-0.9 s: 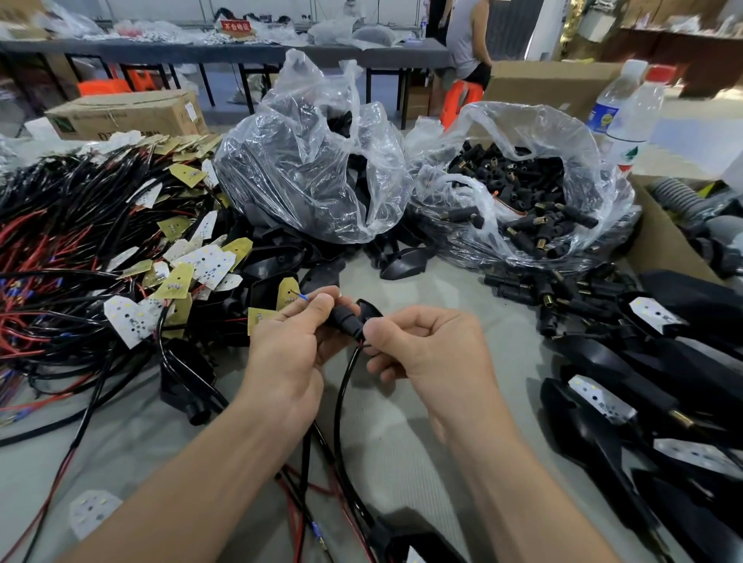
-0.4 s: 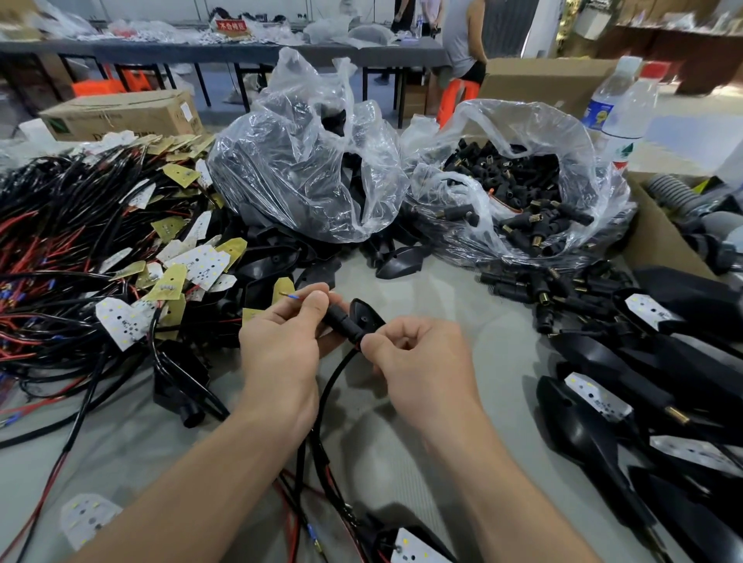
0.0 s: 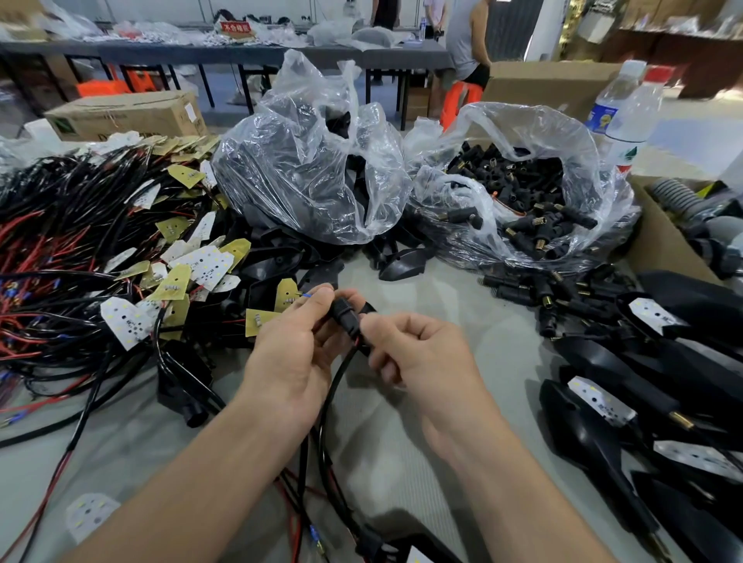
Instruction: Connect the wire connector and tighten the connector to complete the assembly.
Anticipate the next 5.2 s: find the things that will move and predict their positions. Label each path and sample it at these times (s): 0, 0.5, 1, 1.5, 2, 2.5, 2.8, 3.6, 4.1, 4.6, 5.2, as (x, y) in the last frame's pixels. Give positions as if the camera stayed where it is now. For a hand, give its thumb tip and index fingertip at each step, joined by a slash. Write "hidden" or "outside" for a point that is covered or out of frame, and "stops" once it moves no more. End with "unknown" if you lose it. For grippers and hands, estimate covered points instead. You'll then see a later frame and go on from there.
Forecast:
black cylindrical connector with brass thread: (346, 317) (348, 313) (345, 319) (346, 335) (357, 347) (343, 345) (343, 333) (363, 315) (343, 354) (432, 289) (464, 307)
black turn signal housing with LED board and cable: (416, 551) (416, 548) (442, 540) (449, 543) (448, 545) (436, 549) (437, 547) (442, 511) (393, 453) (378, 360) (376, 321)
left hand: (329, 290)/(340, 286) (326, 287)/(342, 285) (332, 283)/(349, 282) (320, 269)/(318, 269) (341, 272)/(346, 276) (325, 277)/(325, 278) (317, 272)/(317, 273) (350, 303)/(355, 287) (291, 250)/(307, 258) (373, 289)/(391, 288) (382, 319)/(395, 298)
right hand: (358, 315)/(367, 342) (374, 324)/(359, 328) (359, 343)/(396, 339) (334, 357)/(338, 388) (346, 385)/(339, 379) (341, 372)/(344, 380) (347, 349)/(341, 370) (368, 332)/(369, 357) (343, 373)/(348, 412) (406, 307)/(389, 309) (433, 305)/(439, 299)

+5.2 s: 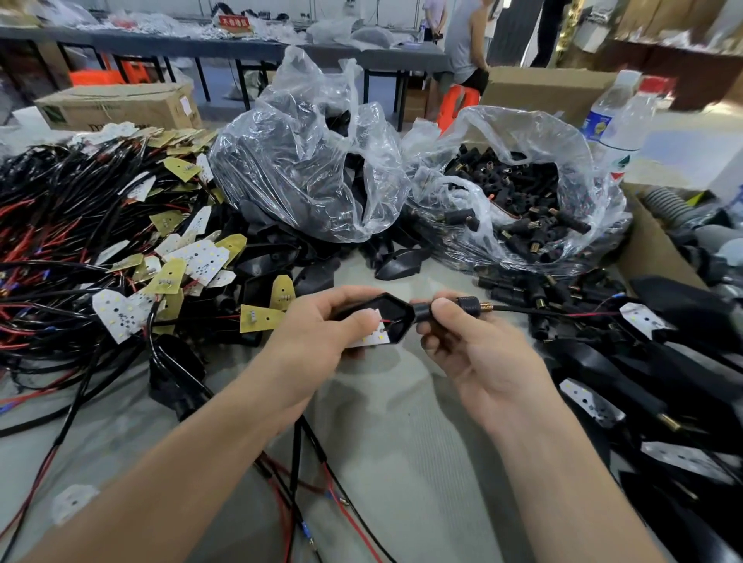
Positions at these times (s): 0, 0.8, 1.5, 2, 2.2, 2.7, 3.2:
black cylindrical connector with brass thread: (459, 308) (422, 308) (427, 320) (415, 316) (409, 310) (425, 291) (739, 276)
black turn signal housing with LED board and cable: (371, 319) (339, 314) (345, 322) (337, 321) (334, 315) (354, 302) (605, 270)
left hand: (378, 317)/(391, 297) (352, 298)/(352, 288) (360, 301)/(362, 309) (353, 304)/(354, 300) (347, 295)/(348, 291) (351, 306)/(371, 297) (591, 274)/(589, 278)
right hand: (428, 305)/(434, 299) (433, 324)/(408, 296) (437, 347)/(434, 317) (418, 328)/(408, 292) (406, 324)/(403, 300) (413, 304)/(405, 280) (708, 303)/(679, 305)

